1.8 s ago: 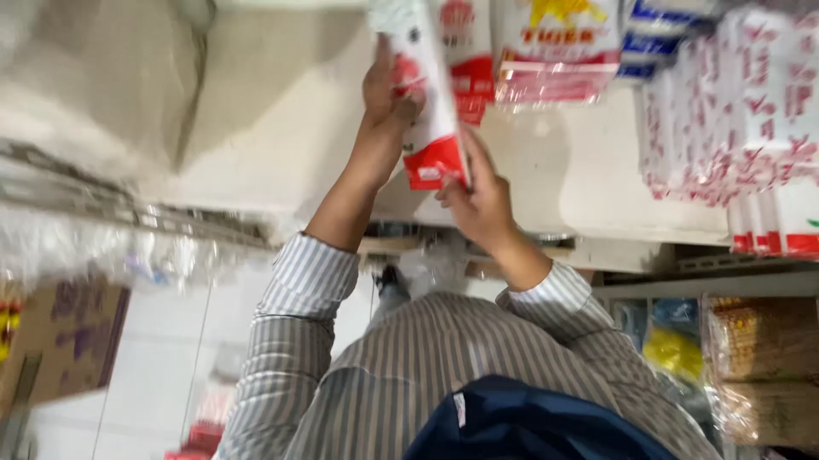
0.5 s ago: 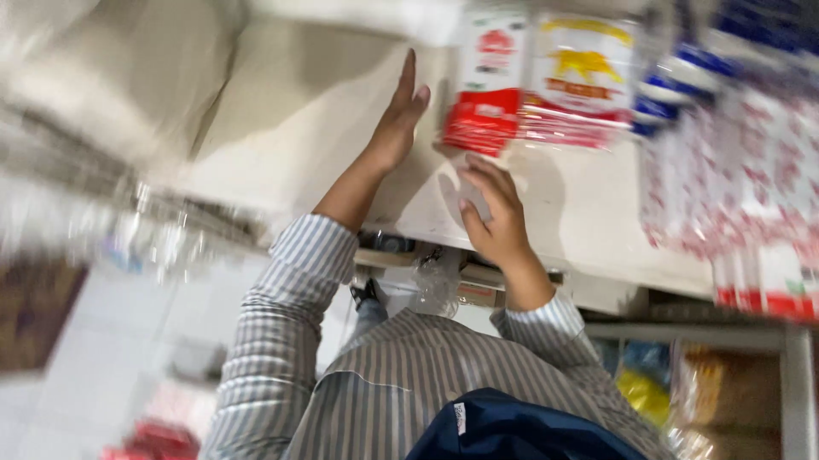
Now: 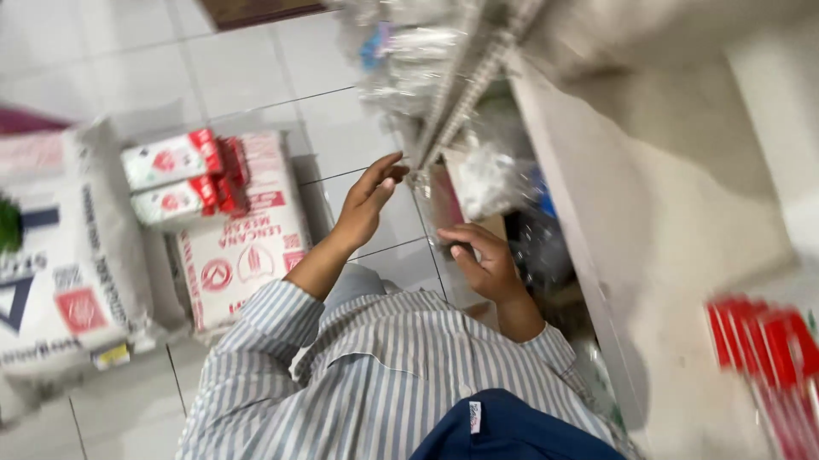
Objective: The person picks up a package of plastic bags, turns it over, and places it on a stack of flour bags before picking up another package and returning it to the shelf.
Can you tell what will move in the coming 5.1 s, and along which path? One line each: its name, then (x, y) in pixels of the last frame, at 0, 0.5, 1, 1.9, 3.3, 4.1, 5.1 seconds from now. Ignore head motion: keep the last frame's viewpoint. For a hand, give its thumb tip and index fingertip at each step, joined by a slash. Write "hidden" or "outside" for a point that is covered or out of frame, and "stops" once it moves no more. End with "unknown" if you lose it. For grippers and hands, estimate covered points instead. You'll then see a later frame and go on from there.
narrow red-and-white Tomat plastic bag pack: (173, 202) (173, 202) (173, 202) (182, 230) (237, 185) (356, 171) (373, 201)
left hand: (393, 182)/(399, 154) (171, 220)/(173, 199) (127, 260)/(128, 255) (164, 265)/(175, 269) (200, 175)/(226, 152) (313, 169)/(366, 149) (360, 194)/(402, 196)
right hand: (456, 250)/(446, 234) (230, 199)/(209, 189) (190, 215)/(178, 213) (210, 242)/(193, 223) (194, 210)/(164, 158) (381, 191)/(371, 151) (348, 280)/(391, 234)

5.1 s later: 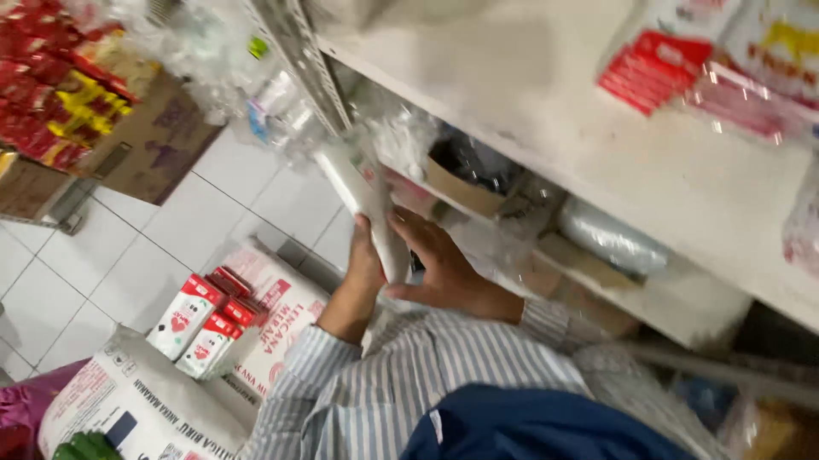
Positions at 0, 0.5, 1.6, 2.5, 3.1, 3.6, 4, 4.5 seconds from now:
narrow red-and-white Tomat plastic bag pack: (365, 204) (633, 68) (770, 8) hidden hidden hidden hidden hidden
narrow red-and-white Tomat plastic bag pack: (209, 348) (209, 348) (209, 348) (209, 348) (209, 348) (209, 348) (222, 386) (216, 407)
left hand: (352, 208)/(388, 192) (588, 109)/(578, 48) (751, 21)/outside (315, 372)/(311, 348) (272, 383)/(269, 374) (289, 406)/(296, 401) (300, 403)/(307, 400) (304, 426)/(318, 409)
right hand: (387, 275)/(392, 209) (635, 157)/(641, 119) (734, 88)/(804, 28) (374, 314)/(335, 273) (289, 347)/(261, 343) (296, 355)/(288, 355) (299, 362)/(273, 360) (310, 377)/(293, 372)

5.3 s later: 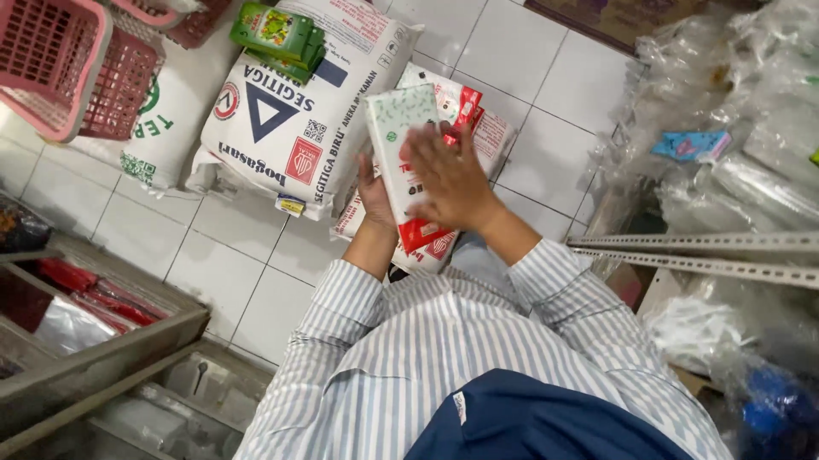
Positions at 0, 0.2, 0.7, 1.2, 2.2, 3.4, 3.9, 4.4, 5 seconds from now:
narrow red-and-white Tomat plastic bag pack: (409, 166) (449, 192) (552, 277) outside outside outside outside outside outside
left hand: (357, 156)/(408, 130) (407, 166)/(459, 150) (549, 233)/(571, 234) outside outside outside outside unknown
right hand: (405, 209)/(410, 146) (457, 180)/(494, 118) (546, 306)/(594, 268) outside outside unknown

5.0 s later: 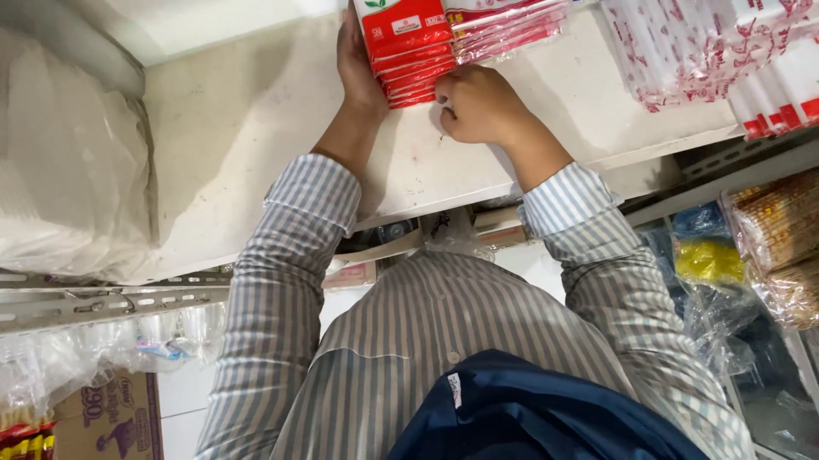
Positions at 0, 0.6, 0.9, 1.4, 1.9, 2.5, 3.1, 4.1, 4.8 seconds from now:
narrow red-and-white Tomat plastic bag pack: (402, 15) (415, 8) (548, 87) stops
left hand: (341, 14)/outside outside (339, 63)/(345, 33) (134, 406)/(171, 342) outside outside outside outside outside/(306, 459)
right hand: (450, 109)/(444, 97) (430, 73)/(441, 3) (434, 191)/(432, 151) (309, 360)/(291, 363) outside outside outside/(237, 448) outside outside

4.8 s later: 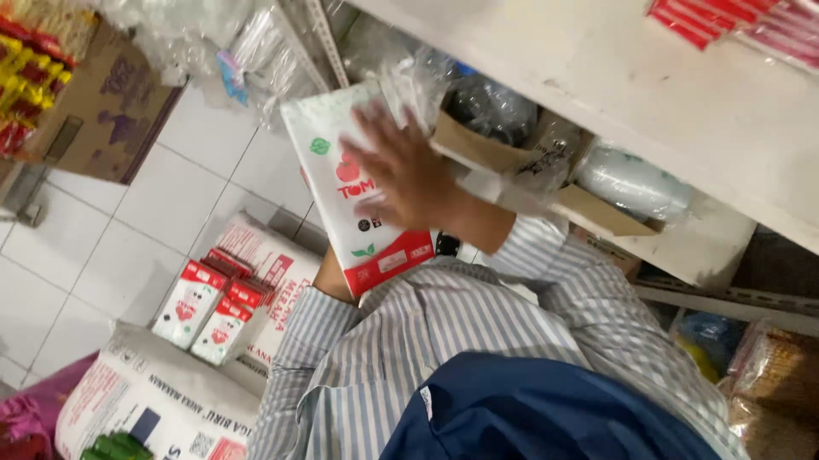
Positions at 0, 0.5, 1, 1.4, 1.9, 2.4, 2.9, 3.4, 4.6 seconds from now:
wide red-and-white Tomat plastic bag pack: (358, 189) (550, 13) outside outside outside outside stops
wide red-and-white Tomat plastic bag pack: (188, 304) (188, 304) (188, 304) (188, 304) (188, 304) (188, 304) (188, 304) (188, 304) (202, 287)
left hand: (350, 142)/(407, 125) outside outside outside outside (473, 16)/(472, 1) (377, 137)/(394, 115) (245, 271)/(272, 239) (217, 347)/(234, 336)
right hand: (354, 206)/(342, 141) (546, 124)/(606, 32) outside outside outside (580, 39)/outside (573, 48)/(601, 12) (397, 190)/(374, 160) (234, 265)/(226, 256)

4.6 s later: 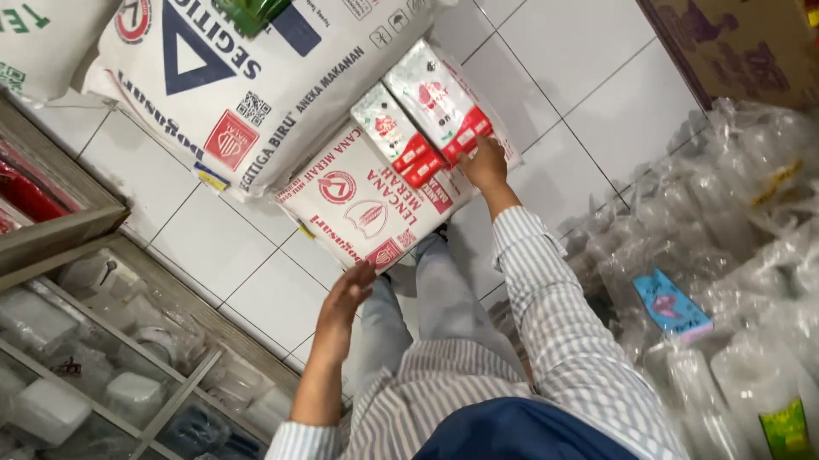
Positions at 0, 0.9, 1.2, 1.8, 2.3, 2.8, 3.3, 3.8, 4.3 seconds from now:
wide red-and-white Tomat plastic bag pack: (438, 102) (438, 146) (382, 289) outside outside outside outside outside outside
left hand: (355, 285)/(365, 263) (378, 283)/(382, 263) (312, 315)/(371, 302) outside outside outside outside outside outside
right hand: (461, 153)/(477, 135) (457, 169)/(457, 163) (425, 323)/(418, 303) outside outside outside outside outside outside

